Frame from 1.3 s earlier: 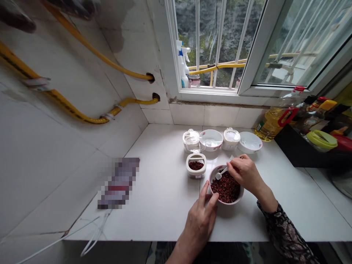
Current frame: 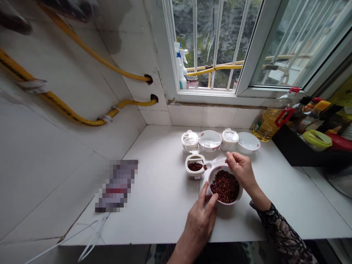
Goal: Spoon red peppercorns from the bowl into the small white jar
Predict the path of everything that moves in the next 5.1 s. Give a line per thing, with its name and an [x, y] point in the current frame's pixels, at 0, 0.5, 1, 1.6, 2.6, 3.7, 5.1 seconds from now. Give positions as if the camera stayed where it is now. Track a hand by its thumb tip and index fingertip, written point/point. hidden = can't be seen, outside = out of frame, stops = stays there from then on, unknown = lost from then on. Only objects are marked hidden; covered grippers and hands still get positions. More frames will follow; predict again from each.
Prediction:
small white plastic spoon: [217, 161] [218, 166] [220, 178] [222, 174] [222, 175] [223, 169] [224, 169]
right hand: [226, 152]/[228, 166] [227, 158]/[231, 170] [221, 166]/[230, 179] [228, 162]/[237, 173] [227, 161]/[236, 173] [228, 158]/[235, 170] [228, 157]/[236, 169]

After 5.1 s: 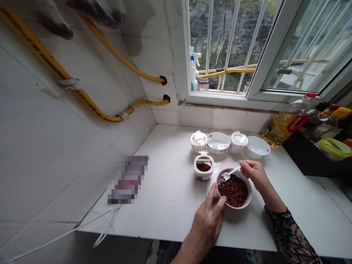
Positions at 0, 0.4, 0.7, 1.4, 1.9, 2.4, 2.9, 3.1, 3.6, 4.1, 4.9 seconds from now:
small white plastic spoon: [233, 172] [222, 158] [217, 163] [227, 178] [231, 176] [231, 164] [226, 162] [233, 172] [229, 179] [231, 176] [233, 173]
right hand: [238, 160]/[245, 173] [231, 150]/[234, 163] [224, 159]/[226, 169] [230, 167]/[240, 179] [237, 163]/[245, 175] [239, 154]/[242, 168] [237, 158]/[236, 169] [239, 161]/[246, 175] [232, 168]/[243, 181] [238, 165]/[247, 177] [238, 161]/[244, 175]

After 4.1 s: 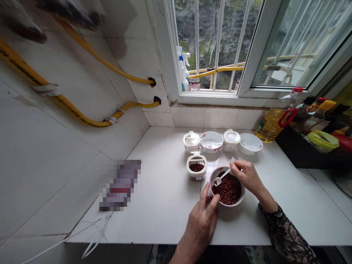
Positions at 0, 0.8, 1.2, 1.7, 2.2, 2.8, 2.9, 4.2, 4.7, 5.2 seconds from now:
small white plastic spoon: [224, 175] [225, 172] [211, 162] [226, 170] [224, 175] [226, 173] [226, 172] [218, 179] [223, 171] [224, 168]
right hand: [230, 163]/[240, 174] [230, 159]/[237, 172] [217, 161]/[216, 167] [230, 161]/[236, 173] [228, 163]/[238, 175] [230, 160]/[238, 172] [231, 160]/[239, 172] [218, 167]/[230, 176] [225, 160]/[233, 169] [227, 157]/[234, 166]

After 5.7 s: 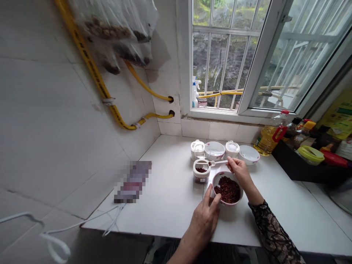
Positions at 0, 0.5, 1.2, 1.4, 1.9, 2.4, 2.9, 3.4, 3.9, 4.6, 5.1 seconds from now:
small white plastic spoon: [221, 162] [224, 165] [221, 178] [222, 177] [219, 181] [220, 183] [223, 179] [224, 174] [221, 163] [222, 177] [222, 178]
right hand: [228, 155]/[227, 167] [231, 160]/[233, 169] [224, 169]/[231, 178] [225, 167]/[230, 176] [220, 172]/[228, 181] [220, 172]/[229, 181] [224, 168]/[231, 177] [226, 165]/[232, 174] [227, 154]/[229, 166] [224, 167]/[233, 177] [225, 166]/[231, 177]

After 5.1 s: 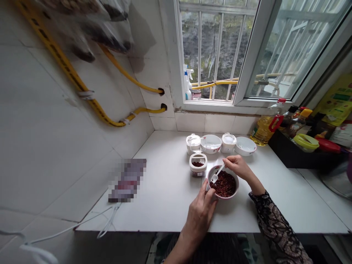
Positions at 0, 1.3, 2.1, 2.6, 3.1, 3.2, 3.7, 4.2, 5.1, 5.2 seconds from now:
small white plastic spoon: [219, 171] [216, 153] [218, 173] [220, 170] [220, 163] [218, 157] [217, 156] [217, 175] [220, 170] [220, 170]
right hand: [222, 159]/[229, 169] [223, 146]/[223, 158] [218, 163]/[226, 172] [223, 159]/[230, 169] [223, 153]/[227, 164] [224, 148]/[226, 160] [225, 151]/[225, 161] [217, 166]/[227, 174] [223, 159]/[229, 169] [224, 159]/[229, 169]

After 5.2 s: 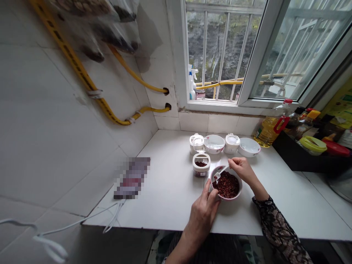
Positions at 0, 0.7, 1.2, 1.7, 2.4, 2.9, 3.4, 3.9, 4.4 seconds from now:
small white plastic spoon: [223, 170] [223, 162] [220, 157] [220, 175] [225, 170] [221, 153] [224, 160] [220, 174] [224, 170]
right hand: [227, 160]/[233, 170] [228, 151]/[232, 163] [228, 152]/[228, 163] [221, 165]/[229, 174] [227, 159]/[233, 169] [229, 146]/[229, 157] [229, 152]/[233, 163] [222, 163]/[231, 175] [227, 159]/[233, 170]

